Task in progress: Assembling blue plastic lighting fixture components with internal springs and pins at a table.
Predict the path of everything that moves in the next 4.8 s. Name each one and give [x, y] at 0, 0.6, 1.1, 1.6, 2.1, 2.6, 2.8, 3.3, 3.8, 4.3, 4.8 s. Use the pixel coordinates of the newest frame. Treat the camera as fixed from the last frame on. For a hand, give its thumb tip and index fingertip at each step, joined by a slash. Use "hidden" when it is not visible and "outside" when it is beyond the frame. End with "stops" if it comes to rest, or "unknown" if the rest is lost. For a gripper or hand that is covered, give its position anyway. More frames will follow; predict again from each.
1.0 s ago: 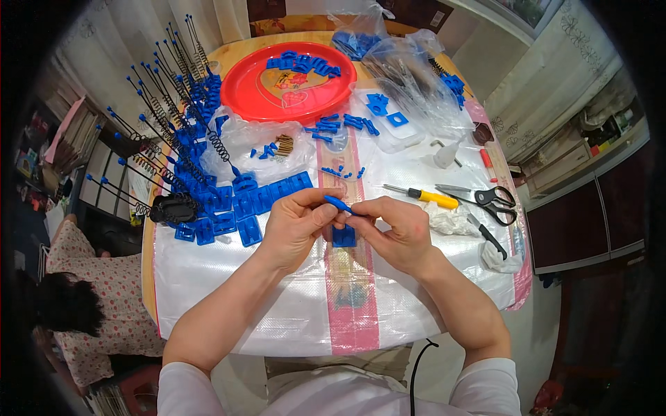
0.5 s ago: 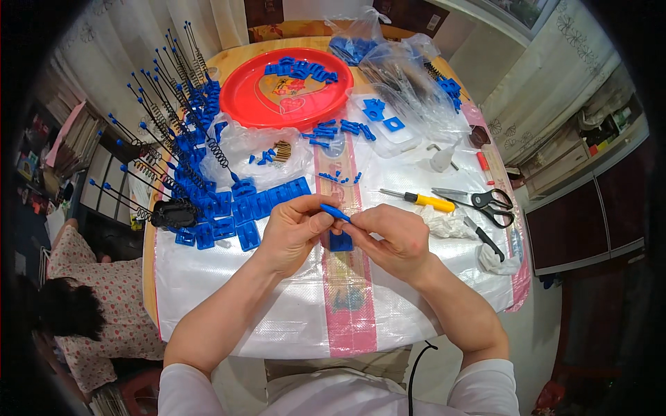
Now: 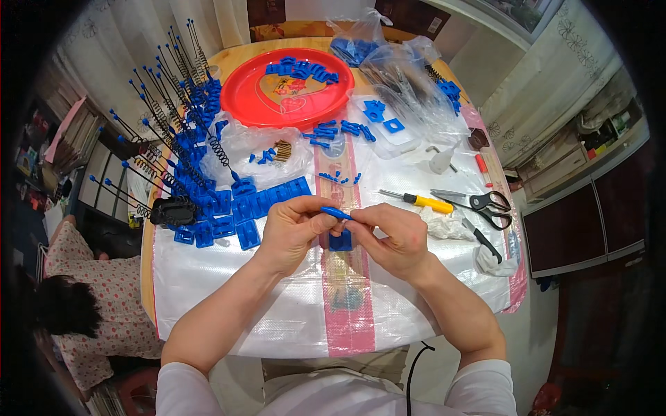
small blue plastic sleeve: [330, 211] [331, 210] [329, 209] [327, 205] [329, 207] [331, 212] [331, 214] [330, 207] [317, 195] [317, 207] [305, 182]
thin dark pin with blue tip: [347, 216] [347, 214] [349, 215] [351, 210] [348, 210] [350, 214] [351, 215] [351, 217] [353, 206] [357, 202] [355, 207]
left hand: [330, 219]/[335, 204] [332, 216]/[334, 205] [327, 214]/[334, 205] [325, 210]/[329, 203] [330, 214]/[334, 202] [332, 220]/[336, 207] [331, 221]/[336, 207] [330, 214]/[336, 206] [323, 203]/[326, 196] [311, 213]/[310, 208] [309, 216]/[312, 198]
right hand: [351, 226]/[354, 215] [355, 222]/[356, 212] [351, 226]/[355, 213] [350, 221]/[356, 205] [358, 220]/[357, 207] [359, 221]/[360, 213] [360, 220]/[360, 212] [354, 226]/[355, 214] [359, 215]/[361, 207] [365, 209]/[366, 204] [362, 210]/[363, 203]

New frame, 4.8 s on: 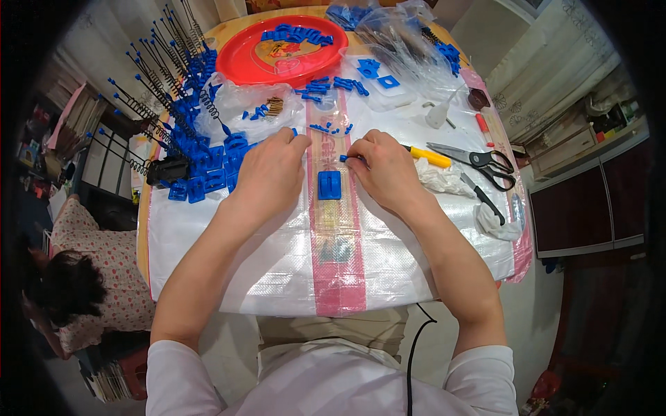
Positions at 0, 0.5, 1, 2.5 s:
thin dark pin with blue tip: [347, 158] [364, 130] [349, 151] [335, 153]
square blue plastic base: [329, 185] [330, 186] [323, 154] [316, 146]
left hand: [298, 166]/[302, 148] [334, 201]/[330, 167] [327, 168]/[326, 134] [320, 161]/[314, 123]
right hand: [353, 160]/[355, 154] [366, 138]/[361, 124] [352, 155]/[356, 143] [344, 161]/[338, 149]

